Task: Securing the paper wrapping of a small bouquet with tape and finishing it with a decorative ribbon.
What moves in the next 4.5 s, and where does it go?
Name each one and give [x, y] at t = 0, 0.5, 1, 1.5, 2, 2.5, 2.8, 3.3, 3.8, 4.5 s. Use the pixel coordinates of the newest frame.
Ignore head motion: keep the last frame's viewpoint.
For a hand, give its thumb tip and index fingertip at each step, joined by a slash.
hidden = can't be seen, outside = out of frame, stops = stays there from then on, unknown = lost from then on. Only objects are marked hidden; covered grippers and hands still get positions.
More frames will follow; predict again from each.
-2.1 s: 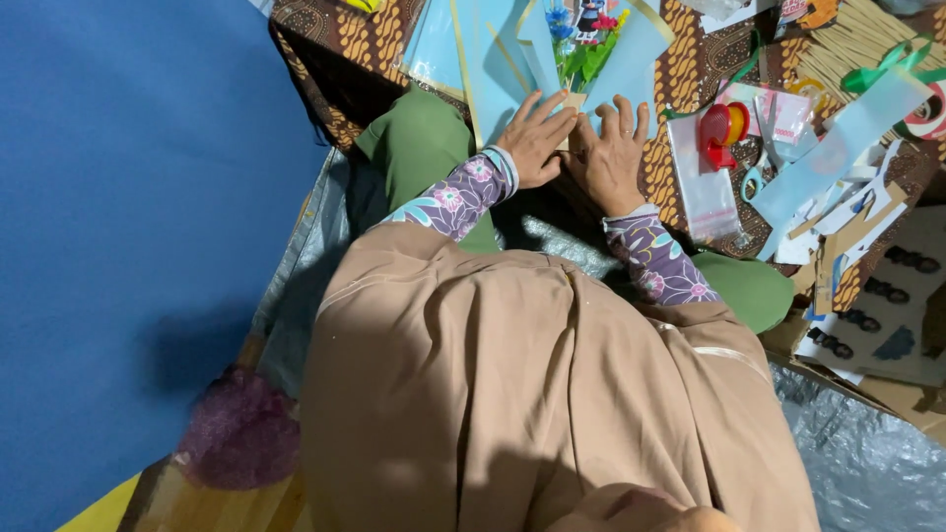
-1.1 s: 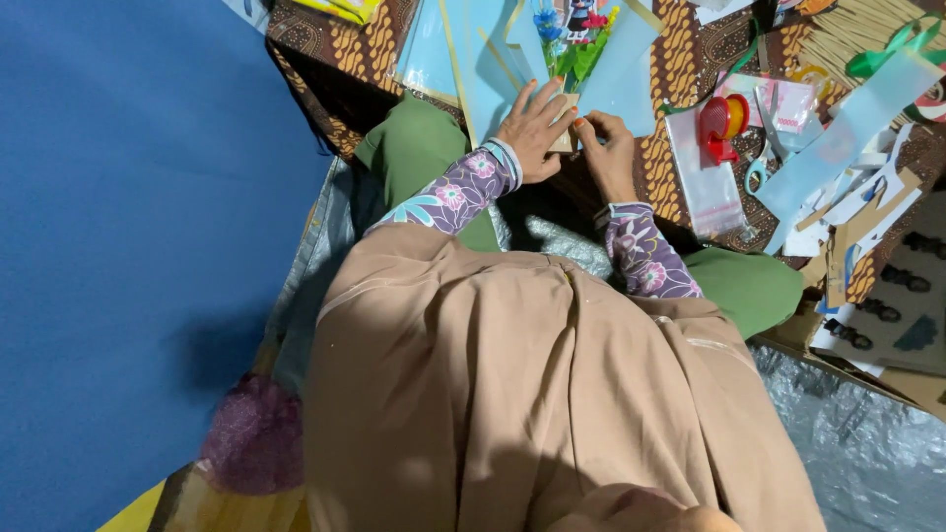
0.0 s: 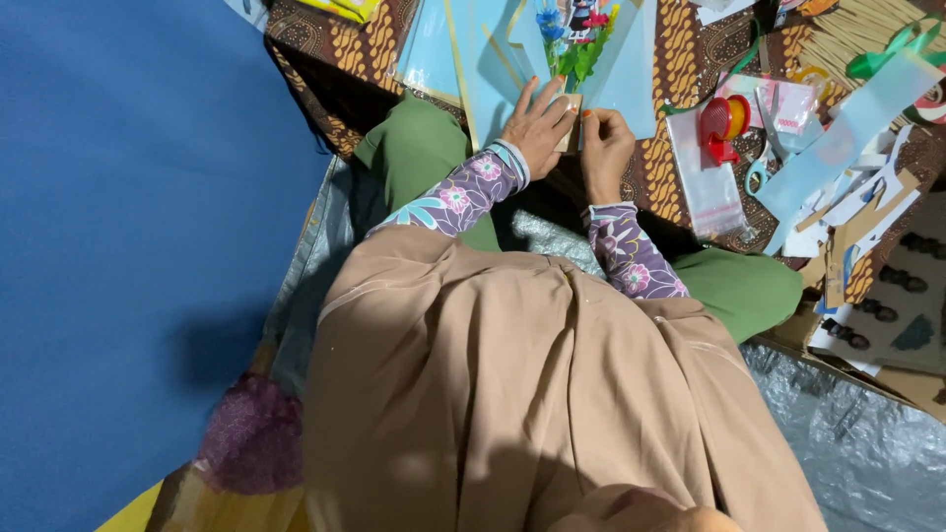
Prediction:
right hand: [589, 118]/[587, 117] [587, 118]/[614, 103] [578, 123]/[593, 100] [577, 128]/[593, 106] [593, 118]/[585, 130] [587, 121]/[586, 124] [581, 125]/[582, 123] [577, 125]/[580, 121] [566, 155]/[579, 117] [574, 158]/[598, 114]

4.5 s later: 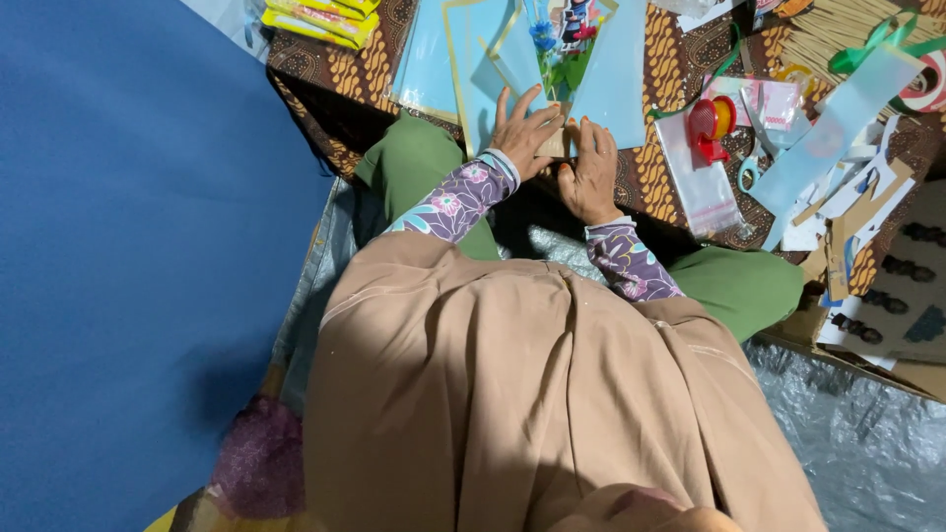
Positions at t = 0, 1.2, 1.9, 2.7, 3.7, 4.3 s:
left hand: [543, 159]/[560, 118] [546, 157]/[565, 119] [543, 138]/[556, 123] [539, 144]/[555, 139] [562, 130]/[567, 121] [552, 147]/[554, 121]
right hand: [562, 161]/[582, 118] [556, 167]/[569, 120] [599, 128]/[610, 94] outside [576, 140]/[574, 117] [570, 141]/[568, 118]

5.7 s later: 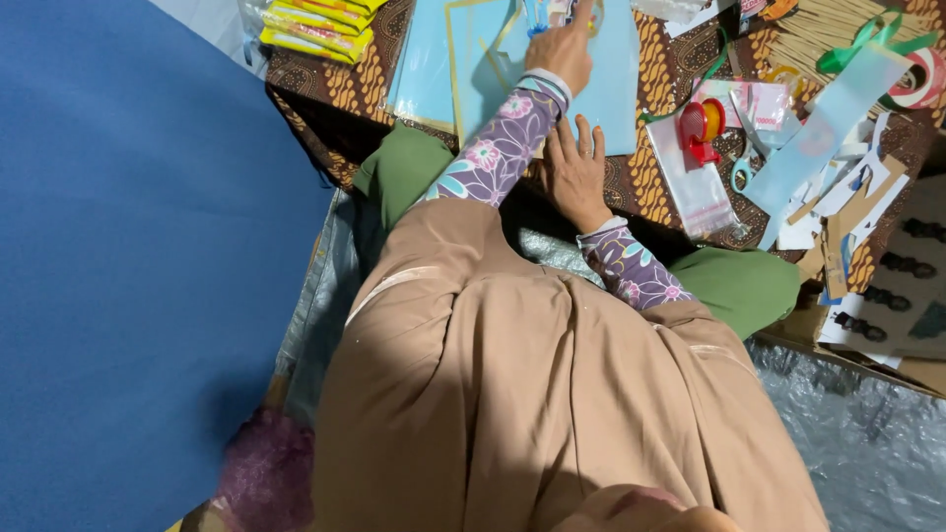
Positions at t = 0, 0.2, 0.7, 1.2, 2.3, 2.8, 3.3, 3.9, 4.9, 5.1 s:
left hand: [571, 44]/[587, 0] [621, 101]/[628, 55] [543, 142]/[549, 128] [544, 144]/[552, 128] [548, 156]/[545, 137] [546, 165]/[544, 135] [541, 159]/[545, 123] [548, 173]/[544, 123] [548, 174]/[535, 139] [538, 162]/[542, 143]
right hand: [540, 161]/[554, 127] [546, 162]/[550, 134] [544, 154]/[550, 124] [549, 166]/[551, 127] [627, 51]/[621, 49] [632, 46]/[632, 39] [584, 129]/[578, 108] [622, 61]/[625, 63] [601, 46]/[616, 54] [595, 45]/[610, 48]

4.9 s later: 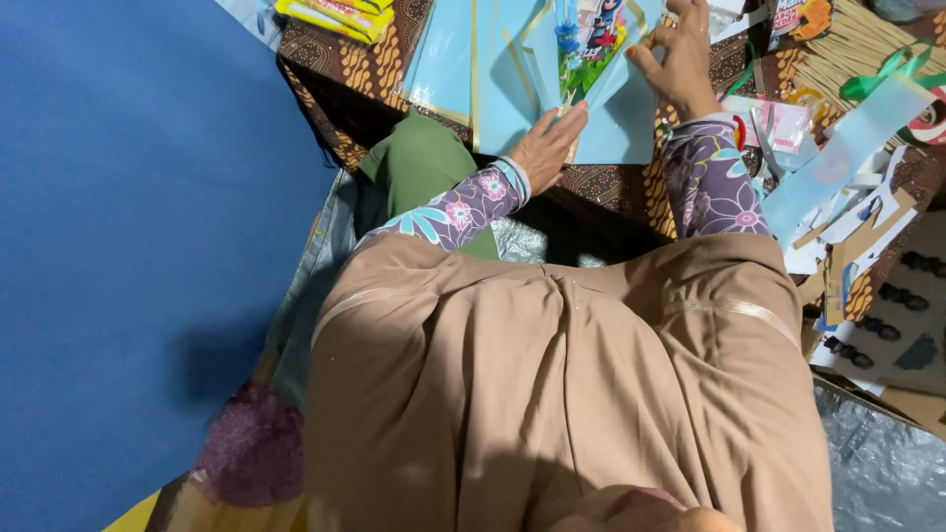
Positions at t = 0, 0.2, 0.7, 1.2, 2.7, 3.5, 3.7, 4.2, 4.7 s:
left hand: [565, 175]/[555, 138] [557, 162]/[562, 143] [558, 179]/[555, 148] [552, 176]/[562, 138] [561, 176]/[576, 122] [560, 146]/[576, 122] [561, 142]/[575, 121] [560, 151]/[575, 125] [559, 157]/[578, 130]
right hand: [633, 50]/[647, 60] [627, 49]/[641, 53] [671, 65]/[676, 51] [588, 157]/[586, 123] [590, 155]/[580, 125] [603, 156]/[587, 119] [593, 169]/[602, 133] [591, 158]/[582, 122] [616, 185]/[626, 151]

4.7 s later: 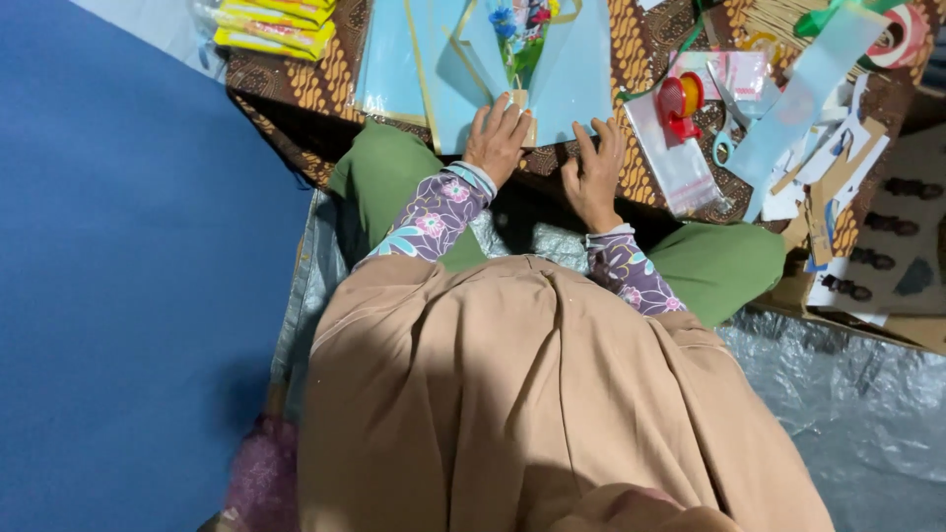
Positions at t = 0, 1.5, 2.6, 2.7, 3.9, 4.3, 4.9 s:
red tape dispenser: [680, 105] [545, 159] stops
left hand: [514, 142]/[527, 112] [541, 177]/[520, 110] [532, 169]/[519, 110] stops
right hand: [574, 162]/[576, 125] [570, 169]/[563, 147] [560, 152]/[565, 159] [561, 152]/[565, 159] [581, 160]/[595, 167] [586, 157]/[602, 161] [563, 178]/[565, 136]

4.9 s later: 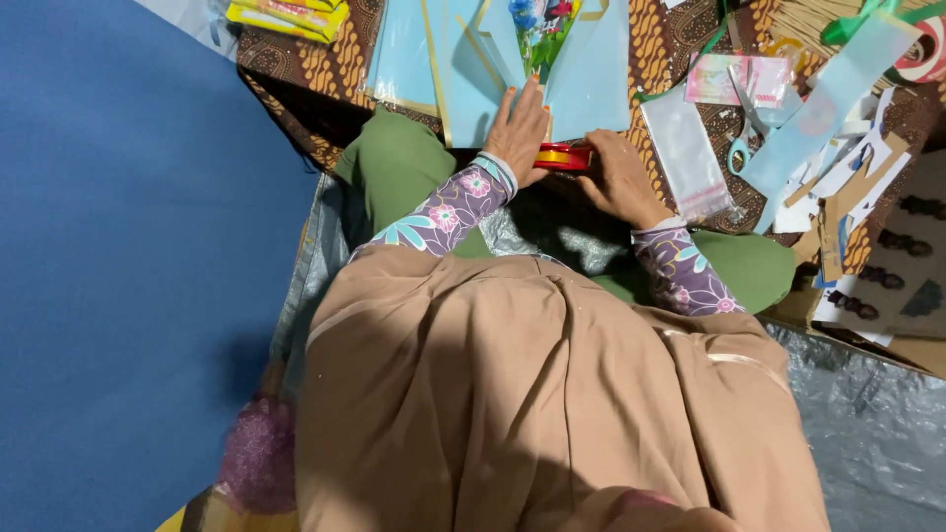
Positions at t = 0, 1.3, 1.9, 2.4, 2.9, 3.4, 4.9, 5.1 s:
red tape dispenser: [562, 157] [685, 105] stops
left hand: [544, 169]/[537, 109] [540, 158]/[528, 117] [545, 156]/[540, 106] [548, 153]/[540, 108] [549, 158]/[542, 102] [546, 158]/[541, 100] [527, 138]/[525, 84] [527, 140]/[525, 85]
right hand: [582, 178]/[588, 135] [557, 106]/[553, 110] [541, 88]/[549, 101] [539, 90]/[550, 103] [543, 94]/[554, 103] [542, 89]/[553, 101] [551, 101]/[566, 111] [559, 106]/[561, 109]

